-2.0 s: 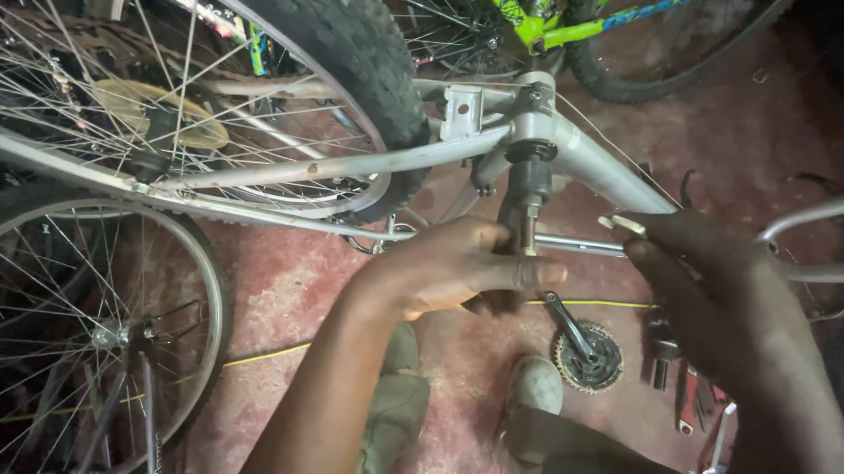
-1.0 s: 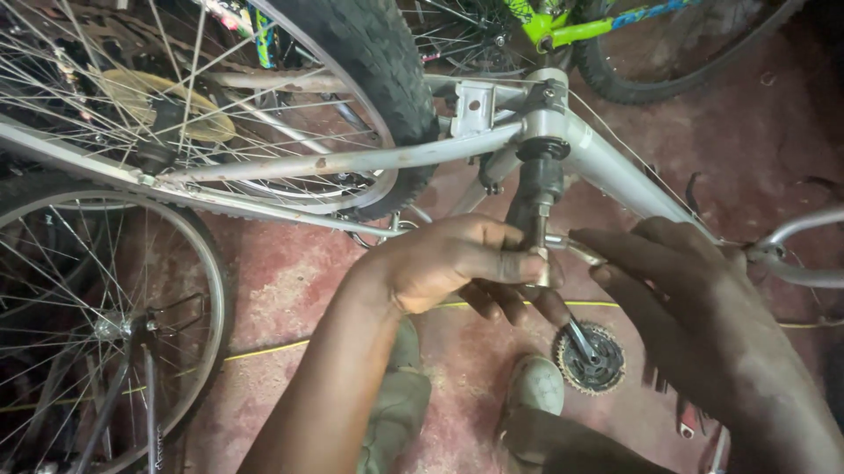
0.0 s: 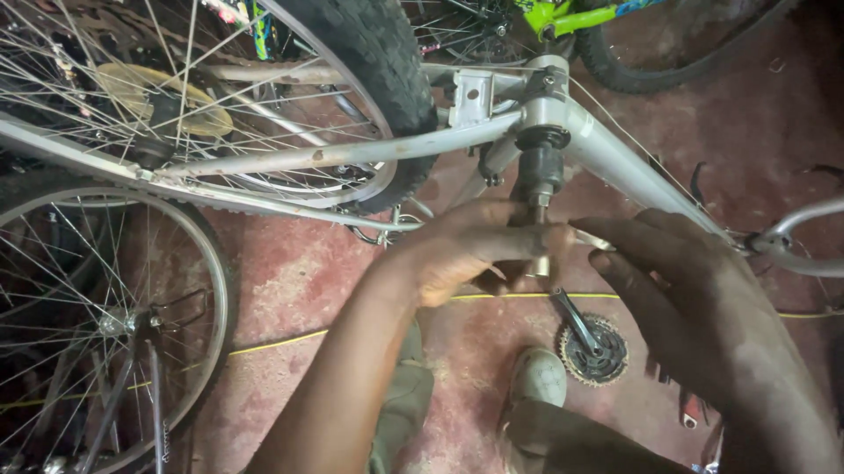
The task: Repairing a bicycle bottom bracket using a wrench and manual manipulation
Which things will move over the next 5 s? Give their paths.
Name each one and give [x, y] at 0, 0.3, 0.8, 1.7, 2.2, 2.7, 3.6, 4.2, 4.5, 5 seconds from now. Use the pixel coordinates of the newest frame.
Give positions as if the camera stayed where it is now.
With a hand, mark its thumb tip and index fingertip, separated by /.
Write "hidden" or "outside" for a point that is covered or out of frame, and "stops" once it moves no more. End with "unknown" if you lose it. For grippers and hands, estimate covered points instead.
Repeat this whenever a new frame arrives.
silver open-end wrench: [601, 244] [594, 239] [562, 303] [478, 155] [489, 163] [489, 164] [488, 164] [489, 163] [491, 166] [500, 179]
left hand: [553, 237]/[543, 257] [537, 238]/[531, 241] [507, 344]/[529, 306] [513, 183]/[518, 170] [535, 196]/[531, 198] [539, 201]/[538, 191] [536, 202]/[536, 206] [534, 204]/[538, 200] [538, 201]/[543, 190] [549, 208]/[546, 211]
right hand: [610, 272]/[588, 233] [588, 266]/[572, 231] [507, 308]/[492, 273] [535, 253]/[513, 277] [562, 242]/[537, 302] [562, 247]/[526, 287] [558, 248]/[527, 302] [560, 250]/[523, 283] [559, 245]/[527, 291] [526, 253]/[507, 287]

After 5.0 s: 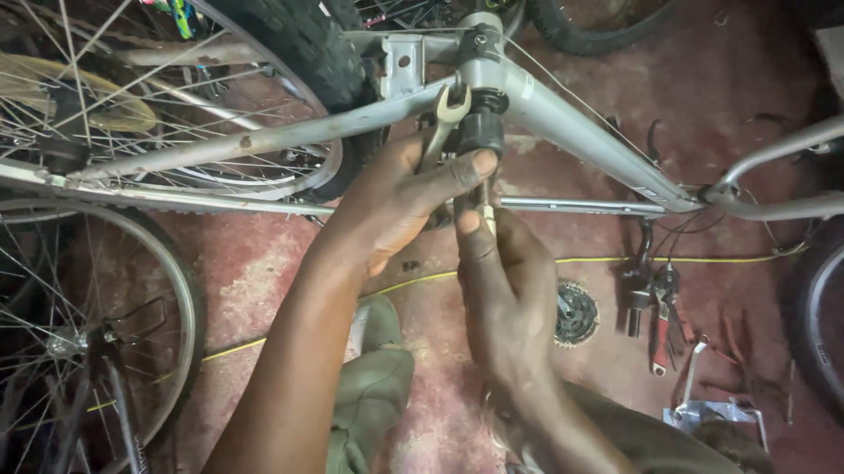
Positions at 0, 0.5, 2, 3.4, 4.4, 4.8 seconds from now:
right hand: [474, 218]/[460, 256] [500, 203]/[471, 263] [456, 221]/[477, 240] [462, 216]/[478, 261] [491, 198]/[479, 262] [484, 206]/[473, 264]

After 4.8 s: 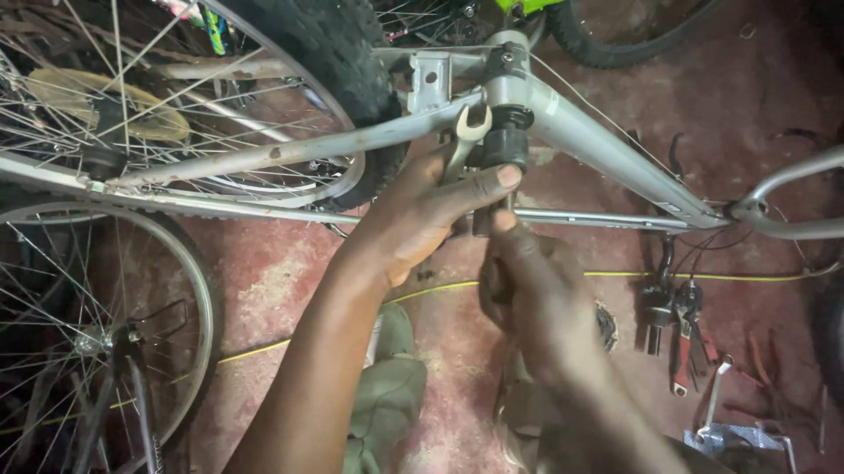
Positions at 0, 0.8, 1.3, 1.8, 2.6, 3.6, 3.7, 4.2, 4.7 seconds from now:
metal crank puller tool: [506, 205] [514, 213] [511, 211] [508, 215] [522, 215] [515, 214] [505, 214] stops
right hand: [508, 223]/[495, 279] [505, 230]/[498, 272] [501, 229]/[497, 274] [523, 221]/[503, 285] [502, 231]/[506, 278] [502, 233]/[494, 267] [527, 223]/[495, 280] [535, 220]/[501, 277] [538, 220]/[493, 275]

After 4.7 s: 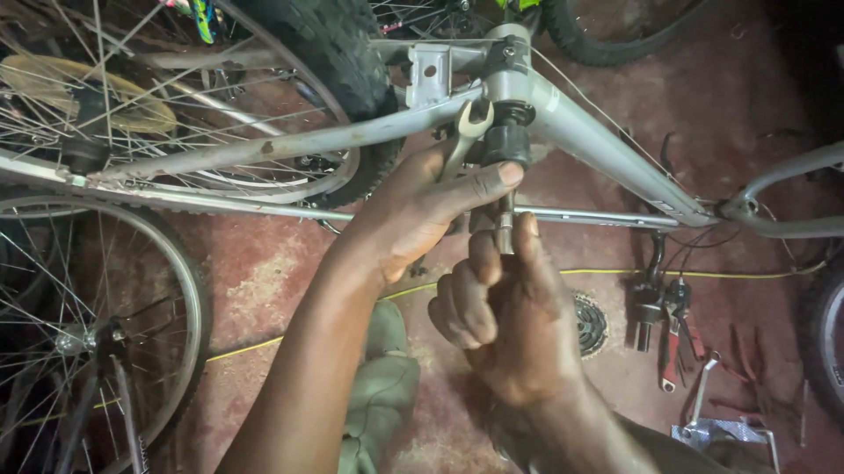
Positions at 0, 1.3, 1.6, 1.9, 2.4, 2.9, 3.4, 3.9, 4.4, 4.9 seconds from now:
silver open-end wrench: [459, 150] [465, 151] [461, 149] [453, 150] [457, 154] [459, 156] [460, 154] [464, 155] [440, 115] [581, 190]
metal crank puller tool: [505, 213] [516, 203] [513, 202] [507, 209] [510, 214] [509, 215] [509, 214] [514, 214] [523, 215] hidden
left hand: [512, 180]/[509, 185] [510, 177]/[511, 190] [508, 177]/[515, 182] [500, 176]/[506, 181] [501, 178]/[505, 187] [501, 178]/[508, 195] [503, 181]/[510, 189] [503, 182]/[514, 191] [453, 139]/[486, 183] [588, 227]/[614, 94]
right hand: [539, 218]/[492, 275] [508, 227]/[499, 274] [521, 225]/[490, 266] [541, 213]/[497, 275] [547, 218]/[504, 282] [545, 220]/[500, 284] [542, 221]/[489, 268] [547, 224]/[490, 271] [614, 197]/[604, 213] [595, 257]/[586, 214]

